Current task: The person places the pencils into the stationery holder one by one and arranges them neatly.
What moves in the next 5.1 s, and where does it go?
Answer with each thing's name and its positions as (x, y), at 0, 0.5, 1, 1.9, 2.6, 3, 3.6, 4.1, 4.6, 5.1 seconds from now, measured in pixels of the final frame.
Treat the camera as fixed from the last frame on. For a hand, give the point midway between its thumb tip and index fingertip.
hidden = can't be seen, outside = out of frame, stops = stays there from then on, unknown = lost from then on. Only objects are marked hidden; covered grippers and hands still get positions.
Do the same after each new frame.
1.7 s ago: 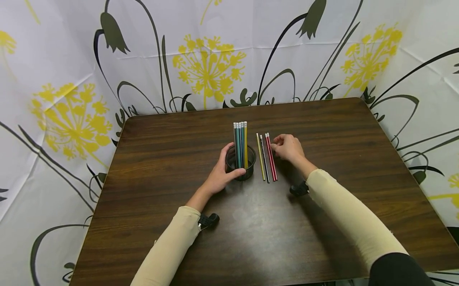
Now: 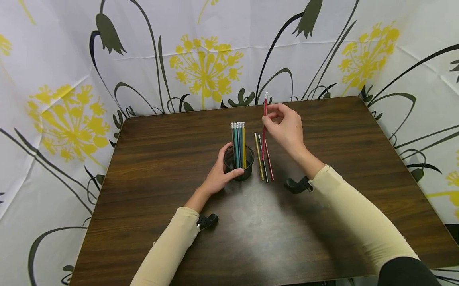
red pencil with white eraser: (265, 130) (244, 139) (241, 147) stops
red pencil with black stripes: (269, 157) (269, 157) (269, 157) (269, 157) (269, 157) (269, 157) (268, 157) (272, 159) (269, 145) (249, 131)
right hand: (256, 114) (235, 129) (232, 140) (231, 142) (233, 141) (255, 131) (258, 147) (260, 149) (259, 134) (241, 124)

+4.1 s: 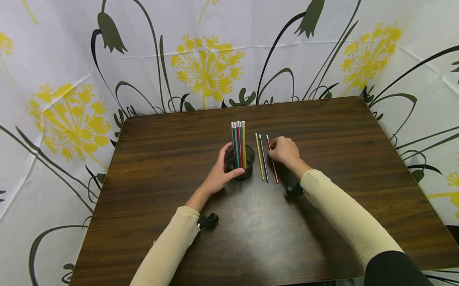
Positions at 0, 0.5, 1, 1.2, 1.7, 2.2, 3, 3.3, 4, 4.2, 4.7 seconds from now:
red pencil with black stripes: (273, 159) (270, 145) (251, 131) (243, 142) (237, 152) (236, 149) stops
right hand: (261, 149) (260, 134) (243, 124) (234, 136) (229, 148) (227, 147) (227, 143) (227, 143) (254, 138) (254, 145) (255, 150)

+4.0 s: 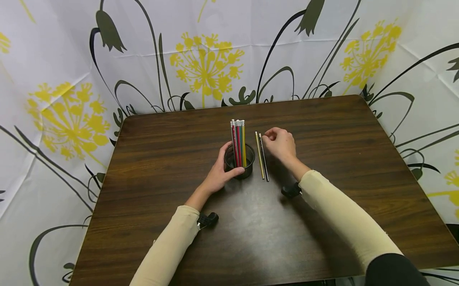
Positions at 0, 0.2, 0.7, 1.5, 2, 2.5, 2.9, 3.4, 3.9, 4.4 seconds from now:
dark blue pencil: (264, 157) (264, 157) (267, 161) (264, 131) (248, 134) (247, 143) (248, 142) (245, 141) stops
right hand: (254, 137) (254, 144) (256, 149) (256, 119) (241, 126) (240, 136) (240, 135) (236, 133) (234, 136) (235, 138)

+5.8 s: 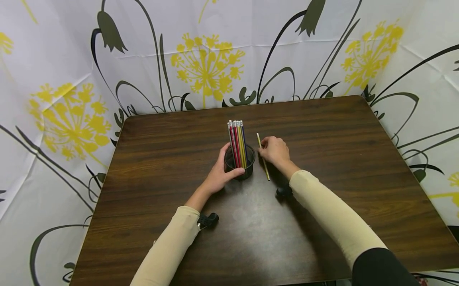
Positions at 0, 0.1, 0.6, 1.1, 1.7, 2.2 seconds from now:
yellow pencil: (263, 156) (264, 157) (266, 141) (248, 124) (231, 147) (231, 147)
right hand: (251, 147) (252, 147) (256, 130) (240, 117) (223, 145) (223, 145)

